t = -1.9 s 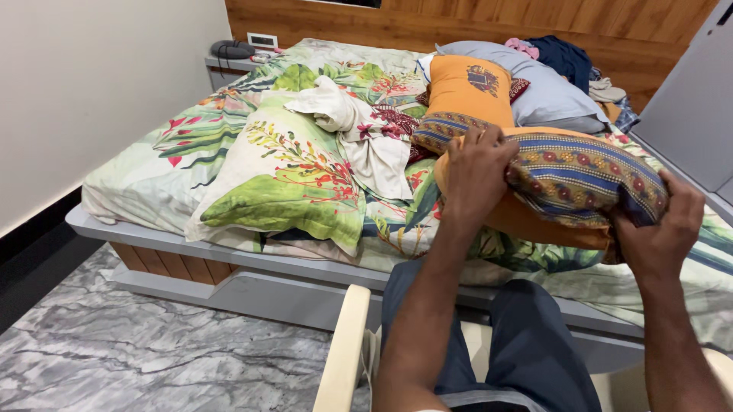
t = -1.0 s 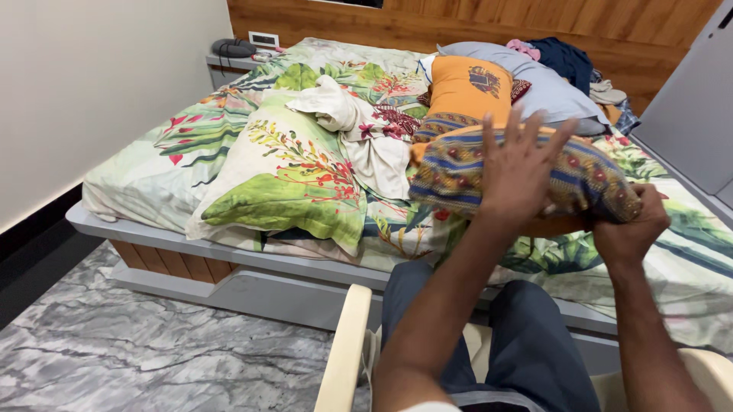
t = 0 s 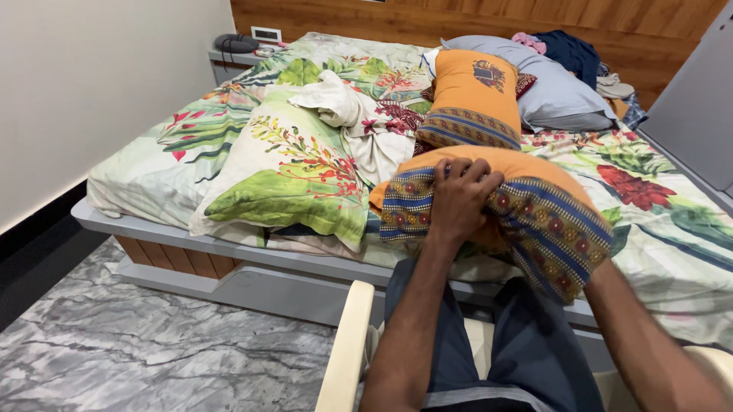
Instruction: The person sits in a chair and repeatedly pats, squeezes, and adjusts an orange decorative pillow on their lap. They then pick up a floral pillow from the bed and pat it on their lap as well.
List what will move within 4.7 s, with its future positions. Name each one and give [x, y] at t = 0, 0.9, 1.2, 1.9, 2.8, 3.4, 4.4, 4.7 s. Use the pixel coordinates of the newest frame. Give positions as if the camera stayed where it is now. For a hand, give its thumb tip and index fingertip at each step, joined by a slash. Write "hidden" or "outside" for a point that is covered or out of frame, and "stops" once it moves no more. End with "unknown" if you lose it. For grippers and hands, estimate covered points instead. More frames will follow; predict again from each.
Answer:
orange pillow with elephant print: [499, 208] [519, 243] [523, 241] [519, 244] [519, 246] [514, 245] [497, 262] [492, 267]
left hand: [482, 202]/[498, 180] [455, 171]/[448, 150] [504, 199]/[485, 181] [507, 222]/[484, 199] [465, 202]/[426, 186] [440, 207]/[381, 210] [489, 199]/[468, 194] [467, 206]/[439, 204]
right hand: [539, 188]/[526, 188] [566, 253]/[530, 252] [502, 208]/[518, 187] [539, 230]/[553, 214] [616, 225]/[644, 235] [608, 215]/[632, 238] [490, 197]/[491, 195] [527, 216]/[536, 214]

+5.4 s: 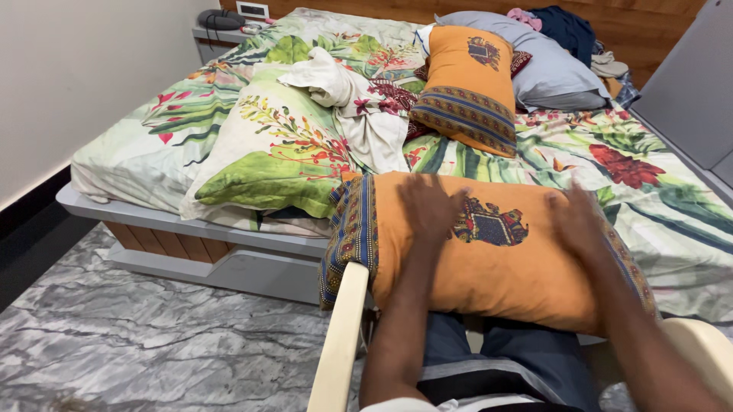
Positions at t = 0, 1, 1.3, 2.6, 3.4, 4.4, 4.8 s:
left hand: [467, 189]/[432, 173] [497, 244]/[474, 210] [478, 242]/[442, 208] [429, 192]/[391, 181] [438, 195]/[403, 182] [439, 183]/[401, 173] [478, 215]/[450, 191]
right hand: [550, 197]/[572, 183] [497, 249]/[501, 226] [535, 249]/[548, 230] [581, 213]/[594, 212] [556, 217]/[568, 198] [555, 195]/[569, 191] [505, 224]/[512, 205]

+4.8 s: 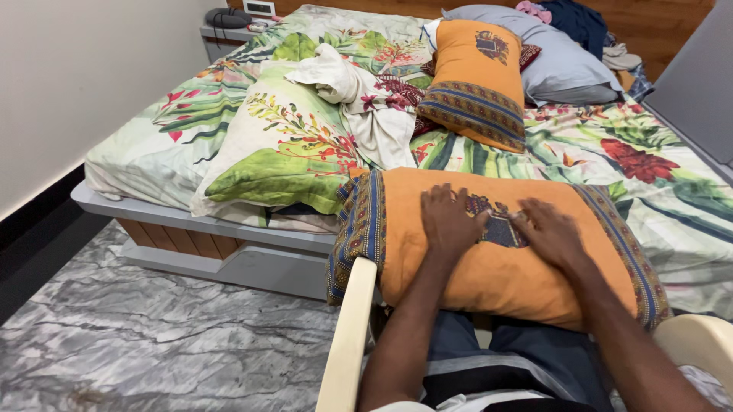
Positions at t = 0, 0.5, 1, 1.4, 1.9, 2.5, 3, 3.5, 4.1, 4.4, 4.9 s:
left hand: [488, 210]/[459, 187] [496, 216]/[453, 191] [464, 213]/[427, 190] [498, 179]/[470, 171] [450, 175]/[418, 169] [446, 173]/[406, 167] [496, 204]/[449, 180] [474, 206]/[435, 185] [479, 226]/[446, 199] [453, 194]/[412, 186] [467, 178]/[436, 176]
right hand: [515, 220]/[523, 200] [553, 219]/[570, 200] [571, 232]/[595, 220] [500, 189]/[500, 179] [560, 191]/[566, 191] [588, 200]/[603, 205] [526, 214]/[541, 197] [580, 219]/[588, 209] [539, 236]/[555, 216] [594, 217]/[606, 221] [524, 189]/[537, 183]

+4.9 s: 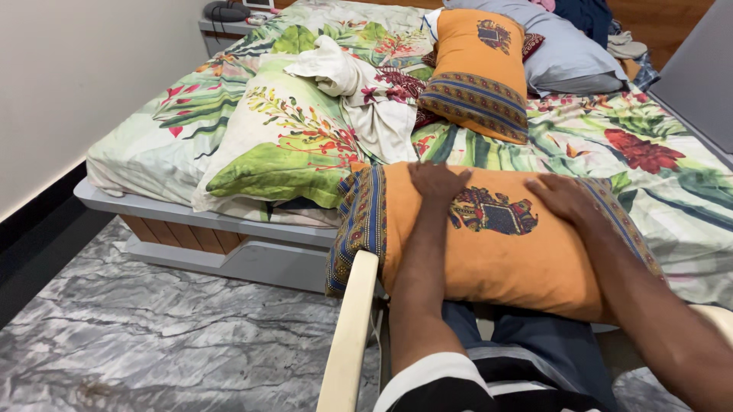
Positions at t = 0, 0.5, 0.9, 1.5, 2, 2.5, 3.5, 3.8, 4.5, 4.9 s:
orange pillow with elephant print: [495, 236] [492, 236] [512, 202] [497, 206] [498, 203] [492, 207] [510, 205] [515, 209] [512, 218] [512, 217]
left hand: [470, 170]/[439, 169] [433, 168]/[371, 163] [416, 153]/[378, 170] [459, 163]/[428, 144] [458, 176]/[432, 156] [471, 176]/[446, 154] [467, 258]/[463, 186] [460, 213]/[460, 171] [494, 188]/[469, 162] [481, 194]/[446, 172]
right hand: [529, 181]/[542, 175] [598, 216]/[628, 237] [629, 128]/[674, 136] [453, 209]/[461, 179] [468, 265]/[460, 267] [506, 184]/[518, 161] [588, 207]/[572, 205] [579, 237]/[568, 237] [536, 191]/[555, 173] [564, 188]/[586, 173]

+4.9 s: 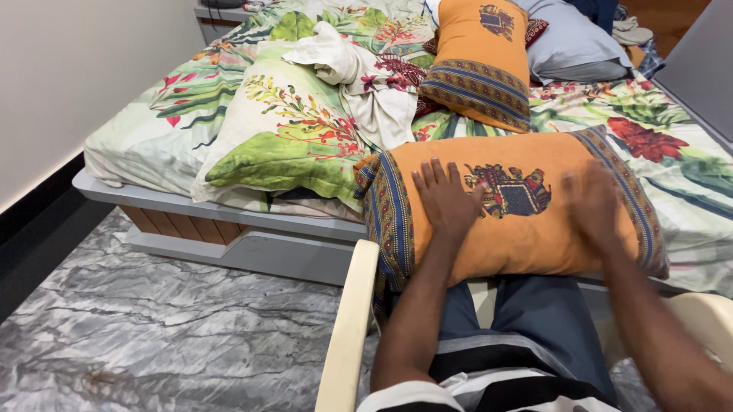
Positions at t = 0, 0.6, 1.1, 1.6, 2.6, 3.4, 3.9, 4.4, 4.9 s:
left hand: [482, 183]/[447, 160] [470, 176]/[432, 158] [488, 172]/[454, 151] [456, 170]/[400, 150] [498, 154]/[480, 143] [449, 153]/[420, 144] stops
right hand: [566, 176]/[588, 161] [589, 184]/[616, 179] [547, 166]/[565, 152] [604, 175]/[635, 204] [499, 159]/[502, 151] [594, 175]/[616, 170] stops

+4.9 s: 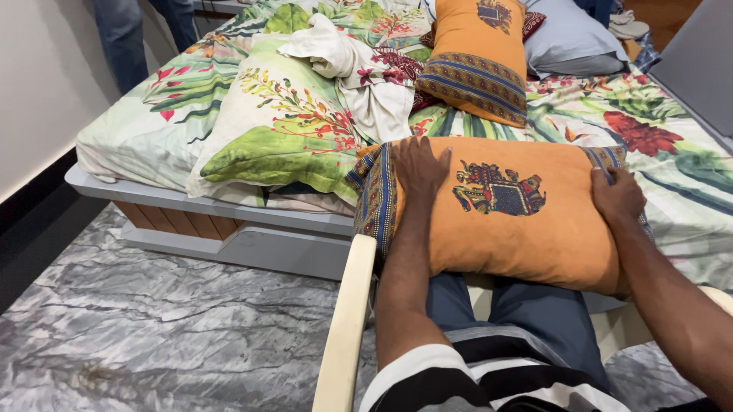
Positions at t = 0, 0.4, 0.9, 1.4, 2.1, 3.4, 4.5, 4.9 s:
orange pillow with elephant print: [504, 211] [507, 210] [506, 211] [506, 210] [508, 207] [503, 204] [504, 208] [526, 183]
left hand: [449, 149]/[422, 140] [493, 169]/[464, 146] [461, 167]/[429, 146] [497, 197]/[465, 167] [506, 141]/[477, 124] [466, 156]/[426, 146] [426, 164]/[383, 180] [399, 173]/[398, 190]
right hand: [593, 169]/[612, 167] [503, 178]/[515, 157] [587, 177]/[611, 167] [525, 199]/[539, 180] [514, 146]/[516, 137] [611, 181]/[629, 186] [614, 186]/[650, 213] [682, 88]/[700, 107]

